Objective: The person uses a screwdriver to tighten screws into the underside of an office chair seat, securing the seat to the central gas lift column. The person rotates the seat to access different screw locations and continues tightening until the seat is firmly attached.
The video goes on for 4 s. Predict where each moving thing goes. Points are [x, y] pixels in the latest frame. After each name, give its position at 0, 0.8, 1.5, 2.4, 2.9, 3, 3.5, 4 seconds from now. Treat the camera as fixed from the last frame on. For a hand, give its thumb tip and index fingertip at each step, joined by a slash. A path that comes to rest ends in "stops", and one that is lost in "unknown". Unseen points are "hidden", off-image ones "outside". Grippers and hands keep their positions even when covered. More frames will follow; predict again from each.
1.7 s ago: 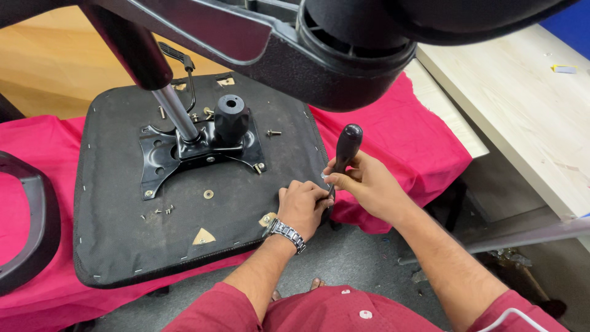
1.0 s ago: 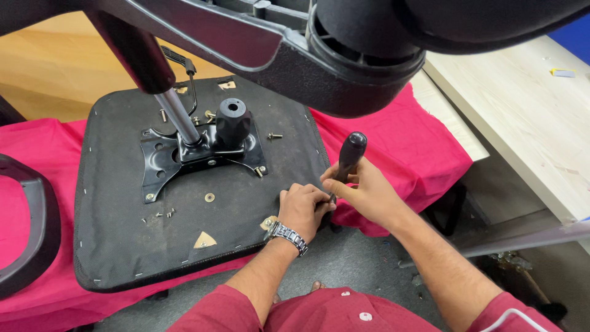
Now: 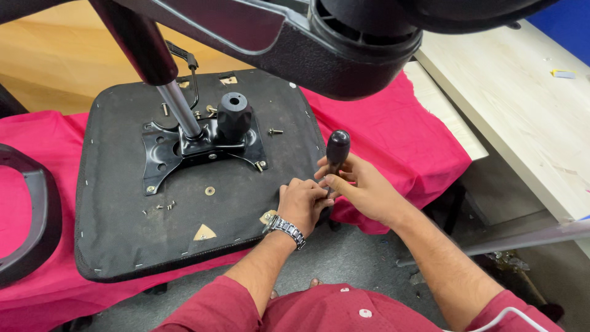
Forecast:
black-handled screwdriver: [335, 162] [346, 165] [339, 159] [342, 159] [343, 159] [345, 159] [347, 159] [330, 159]
right hand: [327, 180]/[323, 166] [327, 183]/[333, 173] [331, 181]/[332, 164] [329, 177]/[327, 169] [331, 178]/[331, 167] [329, 179]/[332, 169] [329, 177]/[332, 173] [324, 176]/[322, 163]

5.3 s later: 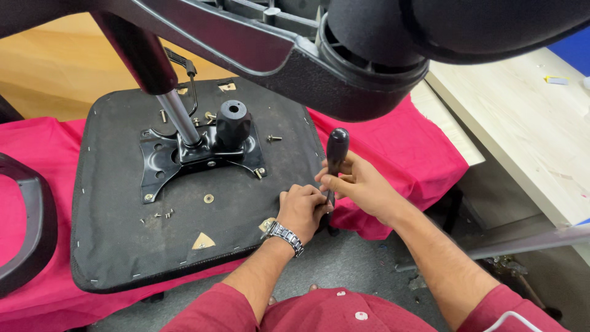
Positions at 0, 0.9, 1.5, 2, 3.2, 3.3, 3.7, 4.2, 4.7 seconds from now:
right hand: [324, 180]/[323, 166] [332, 182]/[329, 161] [329, 184]/[333, 172] [325, 186]/[331, 173] [326, 185]/[322, 176] [325, 188]/[326, 174] [329, 184]/[327, 172] [325, 190]/[325, 176] [324, 187]/[330, 178]

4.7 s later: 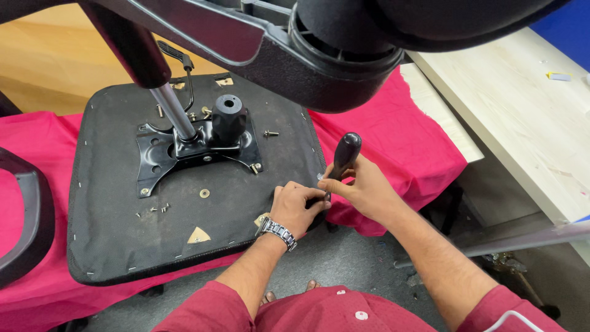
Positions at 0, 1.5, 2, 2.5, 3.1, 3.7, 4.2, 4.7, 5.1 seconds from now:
black-handled screwdriver: [340, 165] [337, 162] [332, 163] [327, 161] [340, 164] [336, 162] [336, 161] [335, 163] [344, 165]
right hand: [322, 183]/[328, 173] [324, 179]/[321, 174] [318, 181]/[323, 170] [323, 180]/[314, 169] [324, 179]/[325, 172] [323, 180]/[328, 170] [326, 180]/[320, 169] [322, 181]/[327, 167] [325, 180]/[328, 174]

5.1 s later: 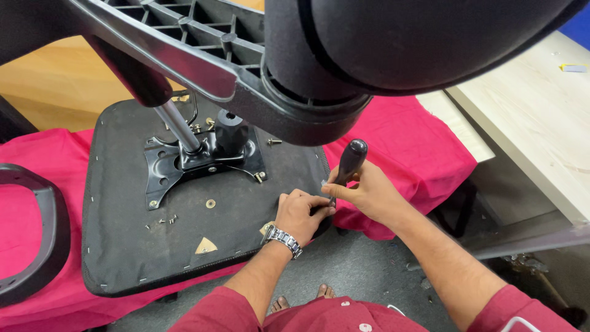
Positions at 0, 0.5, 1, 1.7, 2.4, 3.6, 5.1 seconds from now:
black-handled screwdriver: [346, 172] [336, 167] [337, 169] [337, 168] [376, 179] [353, 213] [348, 174]
black office chair seat with gas lift column: [206, 186] [206, 186] [206, 186] [206, 186] [206, 186] [211, 195] [213, 198]
left hand: [334, 210]/[329, 205] [332, 209]/[330, 205] [331, 210]/[327, 206] [328, 209]/[328, 205] [318, 224]/[319, 211] [217, 252]/[220, 257] [224, 258]/[183, 282]
right hand: [327, 187]/[331, 180] [329, 186]/[322, 173] [325, 191]/[328, 179] [327, 186]/[324, 180] [362, 182]/[359, 180] [335, 201]/[335, 212] [327, 166]/[330, 170]

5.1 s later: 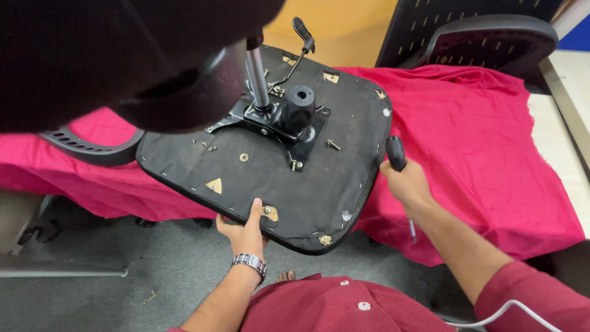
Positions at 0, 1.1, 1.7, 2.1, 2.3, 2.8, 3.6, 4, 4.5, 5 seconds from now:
black-handled screwdriver: [402, 177] [394, 107] [415, 157] [430, 197] [423, 220] [385, 239] [371, 223] [345, 239] [375, 208] [410, 215]
black office chair seat with gas lift column: [270, 143] [270, 141] [270, 153] [279, 166] [275, 168] [268, 160] [246, 171] [233, 163] [237, 156] [221, 150]
left hand: [259, 204]/[220, 211] [227, 194]/[215, 192] [207, 187]/[204, 184] [211, 182]/[210, 180] [208, 173]/[207, 171] [197, 140]/[188, 143] [201, 224]/[149, 241] [165, 195]/[128, 208] [142, 181]/[113, 197] [119, 170]/[88, 183]
right hand: [383, 161]/[385, 167] [375, 95]/[380, 104] [401, 139]/[401, 143] [418, 178]/[418, 182] [412, 196]/[412, 205] [373, 217]/[370, 224] [354, 203]/[353, 217] [324, 221]/[328, 226] [365, 207]/[376, 185] [399, 213]/[411, 191]

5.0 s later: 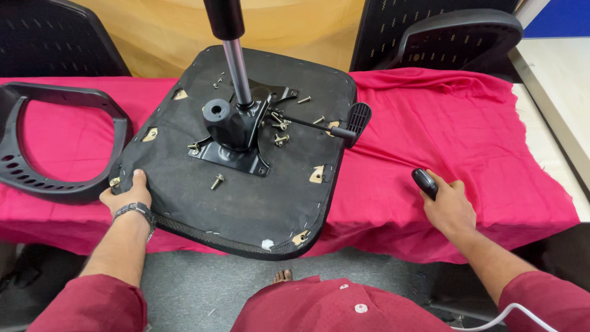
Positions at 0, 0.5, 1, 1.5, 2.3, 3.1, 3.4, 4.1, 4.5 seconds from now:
black-handled screwdriver: [433, 192] [395, 155] [378, 156] [372, 133] [378, 102] [396, 141] [396, 156] [335, 132] [337, 127]
black office chair seat with gas lift column: [240, 148] [255, 149] [266, 142] [244, 146] [251, 150] [255, 149] [253, 148] [251, 153] [241, 159]
left hand: [142, 174]/[111, 190] [162, 182]/[127, 187] [253, 213]/[203, 221] [223, 214]/[175, 208] [190, 201]/[186, 225] [167, 178]/[164, 184] [166, 165]/[163, 173] [168, 165]/[147, 170] [249, 136]/[254, 133]
right hand: [422, 191]/[431, 170] [379, 140]/[380, 135] [359, 126]/[355, 136] [357, 129]/[354, 122] [354, 93]/[364, 101] [380, 125]/[385, 133] [381, 139]/[385, 146] [324, 140]/[330, 132] [324, 135]/[329, 133]

